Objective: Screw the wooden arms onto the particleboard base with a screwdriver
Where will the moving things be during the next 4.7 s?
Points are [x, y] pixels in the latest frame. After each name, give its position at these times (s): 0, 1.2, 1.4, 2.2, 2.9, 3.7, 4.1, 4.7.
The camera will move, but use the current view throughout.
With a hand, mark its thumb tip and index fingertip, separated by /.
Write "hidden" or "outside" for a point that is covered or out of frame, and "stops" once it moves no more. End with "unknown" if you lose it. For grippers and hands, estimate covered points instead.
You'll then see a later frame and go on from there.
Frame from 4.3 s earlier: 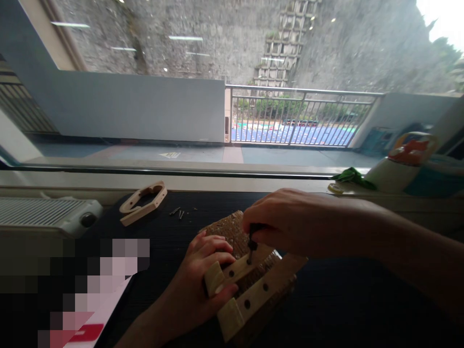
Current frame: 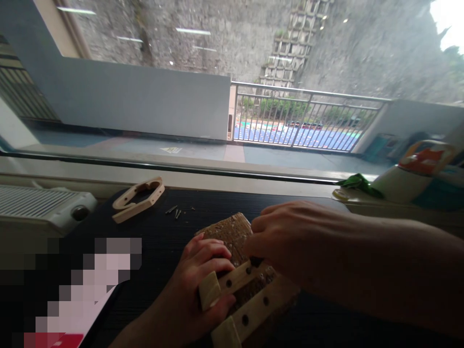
black-handled screwdriver: [255, 261] [259, 254] [253, 255] [255, 252] [253, 260] [259, 255] [269, 232] [267, 235]
particleboard base with two wooden arms: [246, 284] [248, 285] [247, 285] [248, 285] [247, 286] [248, 286] [248, 279] [244, 270]
left hand: [227, 295]/[235, 271] [229, 296]/[235, 276] [229, 296]/[235, 275] [230, 297]/[234, 276] [218, 305]/[235, 274] [220, 301]/[234, 275] stops
right hand: [281, 253]/[272, 272] [275, 256]/[267, 256] [271, 252]/[274, 263] [270, 249]/[276, 261] [269, 252]/[274, 265] [275, 250]/[283, 263] [267, 223]/[272, 231] [265, 230]/[274, 243]

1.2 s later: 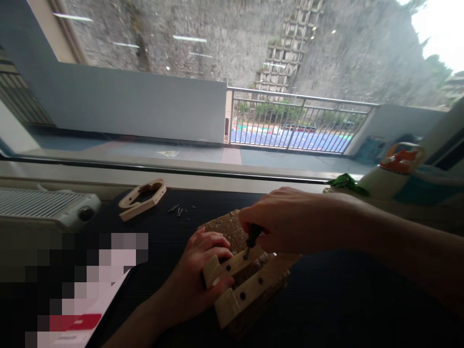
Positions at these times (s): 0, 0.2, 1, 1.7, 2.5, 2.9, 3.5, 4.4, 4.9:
black-handled screwdriver: [252, 238] [247, 239] [249, 237] [247, 242] [252, 238] [261, 221] [259, 225] [248, 228] [248, 222]
particleboard base with two wooden arms: [244, 269] [243, 269] [244, 269] [243, 270] [244, 270] [244, 264] [241, 259] [238, 257] [238, 256]
left hand: [227, 278]/[233, 262] [228, 279]/[233, 261] [228, 279]/[232, 262] [218, 286]/[233, 260] [220, 283]/[232, 261] [221, 283]/[230, 260] [220, 285]/[230, 261] [225, 279]/[231, 257] [223, 280]/[231, 255]
right hand: [264, 238]/[259, 240] [261, 235]/[264, 245] [261, 233]/[266, 243] [260, 235]/[264, 246] [264, 233]/[272, 244] [259, 213]/[263, 220] [257, 220]/[265, 231] [249, 231]/[250, 237] [249, 224]/[242, 225]

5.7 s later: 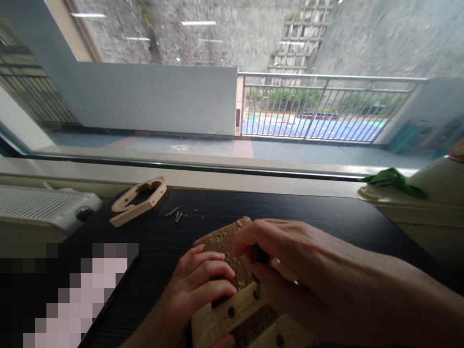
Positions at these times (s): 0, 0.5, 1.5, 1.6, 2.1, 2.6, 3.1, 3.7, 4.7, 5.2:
black-handled screwdriver: [259, 261] [259, 266] [254, 315] [251, 307] [271, 300] [271, 285] [266, 296] [271, 292] hidden [264, 295]
particleboard base with two wooden arms: [246, 295] [246, 295] [250, 317] [248, 317] [252, 320] [252, 317] [254, 317] [254, 312] [255, 315] [253, 316]
left hand: [227, 327]/[238, 295] [227, 328]/[237, 295] [221, 336]/[240, 296] [222, 339]/[240, 298] [223, 339]/[240, 305] [224, 336]/[241, 296] [225, 331]/[245, 306] stops
right hand: [261, 272]/[251, 275] [265, 279]/[255, 283] [265, 306]/[269, 340] [259, 297]/[271, 325] [286, 302]/[282, 309] [287, 290]/[294, 298] [297, 304]/[299, 320] [296, 300]/[288, 303] unknown

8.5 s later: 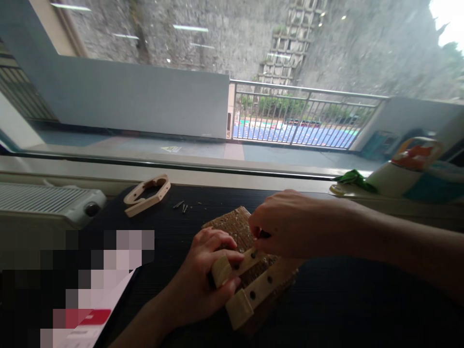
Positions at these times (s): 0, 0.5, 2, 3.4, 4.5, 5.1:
black-handled screwdriver: [262, 237] [257, 245] [261, 241] [262, 250] [261, 232] [316, 274]
left hand: [232, 278]/[246, 262] [232, 279]/[245, 263] [232, 279]/[246, 263] [233, 276]/[246, 267] [234, 277]/[247, 266] [243, 234]/[251, 210]
right hand: [266, 239]/[271, 242] [267, 246]/[274, 256] [279, 241]/[289, 250] [283, 249]/[293, 265] [256, 228]/[271, 232] [336, 273]/[317, 269]

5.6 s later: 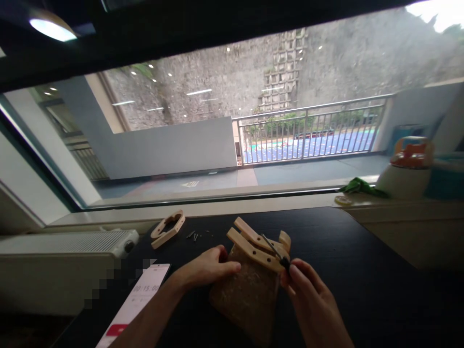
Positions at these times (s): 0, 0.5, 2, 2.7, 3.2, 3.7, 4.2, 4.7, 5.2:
black-handled screwdriver: [281, 258] [274, 222] [280, 260] [276, 254] [263, 232] [255, 237] [259, 240] [253, 242] [240, 237]
particleboard base with two wooden arms: [249, 282] [237, 251] [237, 266] [243, 279] [243, 280] [244, 279] [244, 282] [244, 286] [244, 288]
left hand: [239, 268]/[231, 265] [224, 244]/[227, 231] [229, 257]/[231, 246] [230, 258]/[225, 240] [231, 252]/[226, 241] stops
right hand: [293, 267]/[292, 266] [272, 229]/[267, 218] [277, 254]/[265, 237] [271, 257]/[263, 250] [271, 231]/[262, 234] [265, 234]/[266, 242] [268, 236]/[269, 240] [254, 241]/[258, 240] [243, 239]/[244, 243]

